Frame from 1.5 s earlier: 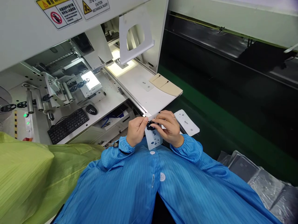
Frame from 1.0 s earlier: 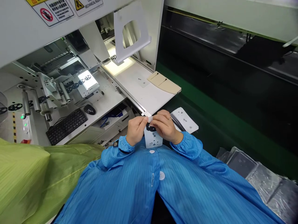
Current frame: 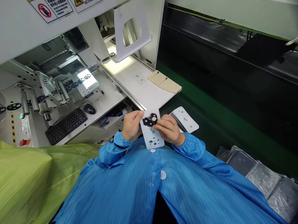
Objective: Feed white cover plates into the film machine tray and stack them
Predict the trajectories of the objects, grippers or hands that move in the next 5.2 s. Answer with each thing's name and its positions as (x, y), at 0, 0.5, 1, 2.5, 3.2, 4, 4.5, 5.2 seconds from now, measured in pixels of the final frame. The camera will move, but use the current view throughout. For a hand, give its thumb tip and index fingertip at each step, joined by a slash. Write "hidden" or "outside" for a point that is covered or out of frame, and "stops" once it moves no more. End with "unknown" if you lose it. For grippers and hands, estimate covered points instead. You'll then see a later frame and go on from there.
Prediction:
white plate with black stickers: (152, 129) (149, 128) (150, 128) (133, 125) (131, 123) stops
translucent cover plate with logo: hidden hidden hidden (154, 98) (160, 99) (162, 99) (154, 94) (154, 91)
left hand: (145, 112)/(144, 121) (141, 112)/(142, 119) (142, 113)/(142, 118) (121, 114)/(124, 121) (119, 113)/(122, 120) (121, 112)/(125, 117) stops
right hand: (157, 127)/(151, 128) (167, 118)/(168, 120) (177, 123)/(173, 122) (149, 101)/(150, 95) (146, 107)/(152, 99) (149, 108)/(155, 100) (144, 104)/(149, 97) (147, 102)/(152, 95)

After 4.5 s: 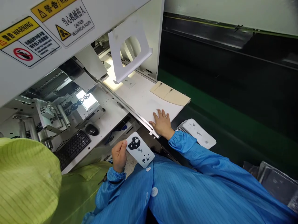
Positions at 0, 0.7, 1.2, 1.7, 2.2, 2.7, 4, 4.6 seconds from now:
white plate with black stickers: (140, 150) (141, 150) (141, 151) (140, 151) (140, 150) (148, 147) (170, 170) (180, 181)
translucent cover plate with logo: (160, 111) (160, 108) (158, 106) (158, 104) (157, 103) (156, 113) stops
left hand: (125, 141)/(129, 146) (127, 141)/(130, 146) (126, 141)/(130, 147) (126, 141)/(130, 145) (127, 141)/(130, 146) (135, 136)/(138, 141) (160, 149)/(161, 154) (172, 161)/(172, 163)
right hand: (150, 121)/(154, 113) (152, 118)/(157, 109) (151, 117)/(156, 107) unknown

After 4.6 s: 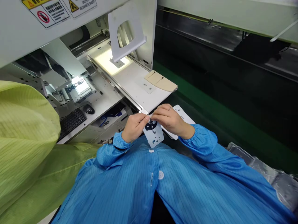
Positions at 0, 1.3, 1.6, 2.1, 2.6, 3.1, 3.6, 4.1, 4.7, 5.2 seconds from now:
white plate with black stickers: (153, 131) (154, 130) (155, 130) (155, 128) (155, 129) (155, 127) (153, 128) (154, 128) (156, 127) (154, 122)
left hand: (149, 116)/(150, 122) (152, 116)/(152, 121) (152, 116)/(152, 122) (151, 114)/(151, 121) (153, 116)/(153, 122) (151, 114)/(152, 120) (154, 116)/(146, 124) (148, 113)/(143, 122) (152, 115)/(149, 121) (146, 111)/(144, 118)
right hand: (154, 118)/(150, 120) (156, 118)/(154, 119) (156, 116)/(155, 120) (159, 120)/(157, 119) (159, 116)/(156, 118) (160, 117)/(158, 116) (155, 117)/(153, 120) (156, 121)/(151, 122) (155, 117)/(154, 119) (170, 120)/(167, 119)

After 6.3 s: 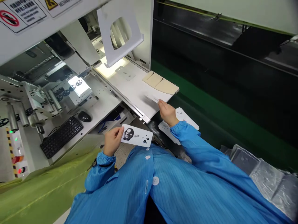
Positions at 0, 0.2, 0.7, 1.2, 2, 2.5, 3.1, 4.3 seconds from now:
white plate with black stickers: (137, 136) (132, 136) (131, 130) (131, 129) (135, 129) (148, 132) (151, 138) (155, 134)
translucent cover plate with logo: (152, 98) (149, 96) (147, 91) (144, 85) (137, 88) stops
left hand: (124, 128)/(125, 132) (119, 128)/(121, 133) (118, 122)/(121, 127) (119, 121)/(120, 127) (123, 120)/(125, 125) (140, 121)/(139, 128) (141, 127)/(141, 132) (142, 127)/(138, 139)
right hand: (160, 107)/(157, 103) (150, 106)/(148, 102) unknown

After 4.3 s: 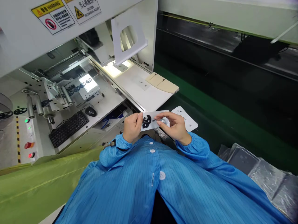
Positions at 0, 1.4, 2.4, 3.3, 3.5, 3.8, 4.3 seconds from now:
white plate with black stickers: (155, 120) (154, 121) (157, 119) (158, 112) (158, 112) (160, 116) (153, 110)
left hand: (144, 114)/(139, 125) (146, 115)/(146, 122) (148, 119)/(148, 122) (154, 111)/(149, 120) (154, 110)/(149, 120) (156, 113)/(150, 122) (148, 108)/(142, 119)
right hand: (157, 121)/(157, 117) (154, 116)/(151, 118) (156, 116)/(152, 119) (160, 121)/(155, 121) (161, 123)/(156, 123) (163, 124)/(158, 125) (165, 126)/(161, 126)

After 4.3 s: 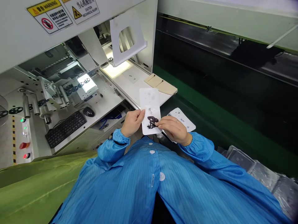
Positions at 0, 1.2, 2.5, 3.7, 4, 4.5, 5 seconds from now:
white plate with black stickers: (150, 111) (133, 118) (128, 116) (135, 105) (142, 107) (151, 122) (153, 126)
translucent cover plate with logo: hidden (169, 128) (148, 91) (141, 84) stops
left hand: (145, 110)/(139, 120) (130, 118)/(126, 127) (123, 115)/(122, 123) (131, 106)/(129, 116) (138, 107)/(134, 117) (147, 117)/(142, 126) (149, 120)/(145, 130)
right hand: (162, 128)/(157, 128) (169, 137)/(168, 133) (139, 101)/(145, 94) (142, 107)/(140, 108) (143, 113)/(141, 113) (149, 123)/(146, 126) (151, 127)/(151, 129)

